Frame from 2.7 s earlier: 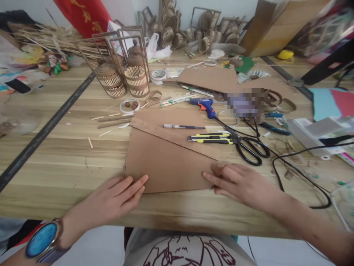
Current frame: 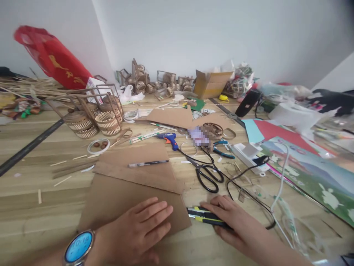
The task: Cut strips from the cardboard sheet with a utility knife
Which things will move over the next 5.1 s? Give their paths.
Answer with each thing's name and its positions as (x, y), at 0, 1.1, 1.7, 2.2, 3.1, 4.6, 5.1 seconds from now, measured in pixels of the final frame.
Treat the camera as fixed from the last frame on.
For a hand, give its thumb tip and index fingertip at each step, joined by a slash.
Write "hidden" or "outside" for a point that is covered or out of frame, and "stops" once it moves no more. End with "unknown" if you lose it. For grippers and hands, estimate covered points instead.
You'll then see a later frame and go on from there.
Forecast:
black and yellow utility knife: (213, 218) (209, 220) (208, 217) (206, 222) (204, 215) (192, 225) (187, 230)
left hand: (160, 261)/(168, 227) (151, 232)/(168, 215) (154, 222)/(167, 204) (155, 220)/(168, 203) (157, 203)/(168, 192) stops
right hand: (220, 227)/(196, 209) (213, 226)/(196, 209) (210, 222)/(197, 205) (210, 227)/(199, 209) (203, 221)/(198, 202) (193, 230)/(187, 211) (189, 234)/(182, 213)

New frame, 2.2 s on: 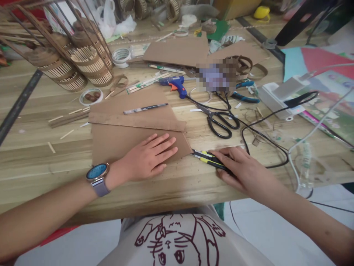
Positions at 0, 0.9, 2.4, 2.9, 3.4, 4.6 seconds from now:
black and yellow utility knife: (217, 163) (217, 157) (205, 164) (200, 168) (194, 169) (186, 176)
left hand: (165, 162)/(177, 149) (166, 149)/(177, 140) stops
right hand: (219, 166)/(208, 153) (212, 161)/(207, 148) (202, 169)/(197, 155) (198, 171)/(191, 156) (192, 173)/(187, 158) (185, 181)/(181, 163)

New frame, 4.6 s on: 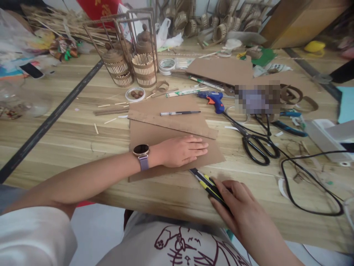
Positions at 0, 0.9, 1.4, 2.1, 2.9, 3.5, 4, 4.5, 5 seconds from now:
black and yellow utility knife: (213, 191) (205, 190) (214, 188) (207, 191) (198, 193) (190, 192) (190, 194) (185, 195) (179, 198)
left hand: (197, 159)/(206, 152) (198, 157)/(208, 150) (185, 154)/(195, 146) (185, 153)/(195, 146) (184, 152)/(195, 146) (185, 152)/(195, 145) stops
right hand: (211, 196)/(207, 176) (202, 194)/(200, 177) (211, 192)/(207, 174) (205, 196)/(201, 178) (194, 198)/(189, 181) (185, 197)/(183, 183) (184, 201)/(182, 186) (180, 204)/(178, 189) (174, 204)/(173, 187)

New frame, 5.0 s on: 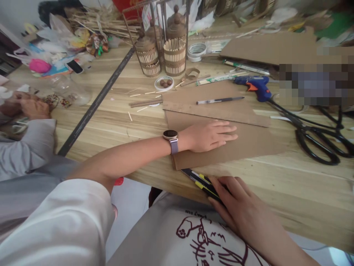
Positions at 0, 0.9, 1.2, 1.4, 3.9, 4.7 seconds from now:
brown cardboard sheet: (217, 120) (217, 120) (217, 120) (217, 120) (250, 75) (251, 84)
black and yellow utility knife: (210, 189) (201, 182) (200, 180) (204, 180) (313, 188) (313, 188)
narrow cardboard strip: hidden hidden hidden hidden (219, 159) (234, 120)
narrow cardboard strip: (147, 105) (147, 105) (147, 105) (147, 105) (147, 105) (138, 119)
wide cardboard straightedge: (215, 115) (215, 115) (215, 115) (215, 115) (258, 65) (250, 71)
black and clear pen: (220, 100) (220, 100) (220, 100) (220, 100) (276, 48) (274, 56)
left hand: (223, 142)/(235, 136) (224, 143)/(236, 138) (223, 143)/(236, 137) (223, 142)/(234, 136) (171, 105)/(172, 107) (157, 101)/(155, 102)
right hand: (213, 193)/(208, 177) (209, 186)/(203, 173) (206, 184)/(200, 171) (208, 185)/(202, 171) (301, 85)/(303, 78) (275, 136)/(276, 144)

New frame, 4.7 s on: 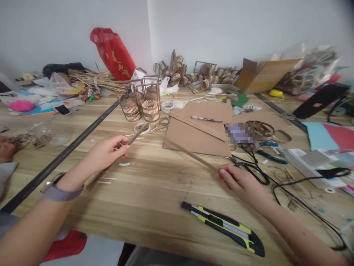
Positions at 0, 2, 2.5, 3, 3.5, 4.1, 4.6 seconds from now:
narrow cardboard strip: (196, 157) (196, 149) stops
narrow cardboard strip: (121, 151) (180, 164) (180, 164) (180, 164) (186, 158) (179, 144) (174, 143)
narrow cardboard strip: (113, 162) (170, 146) stops

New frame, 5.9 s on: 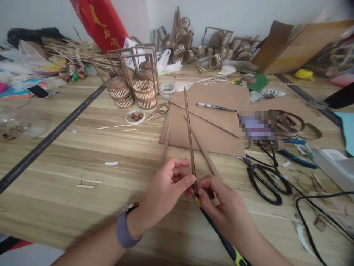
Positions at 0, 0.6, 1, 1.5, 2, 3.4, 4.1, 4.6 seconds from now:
narrow cardboard strip: (190, 138) (202, 146) (217, 148) (219, 161) (215, 154) (205, 152) (198, 154) (196, 155)
left hand: (197, 177)/(192, 170) (193, 190)/(196, 191) (188, 190)/(192, 194) (191, 188)/(193, 192) (203, 191)/(197, 197) (197, 189)/(198, 202) (200, 198)/(197, 205) (203, 199)/(200, 204)
right hand: (202, 188)/(200, 199) (204, 186)/(203, 196) (202, 187)/(200, 197) (204, 185)/(204, 191) (204, 188)/(199, 188) (205, 190)/(200, 182) (207, 196)/(199, 193) (210, 192)/(216, 206)

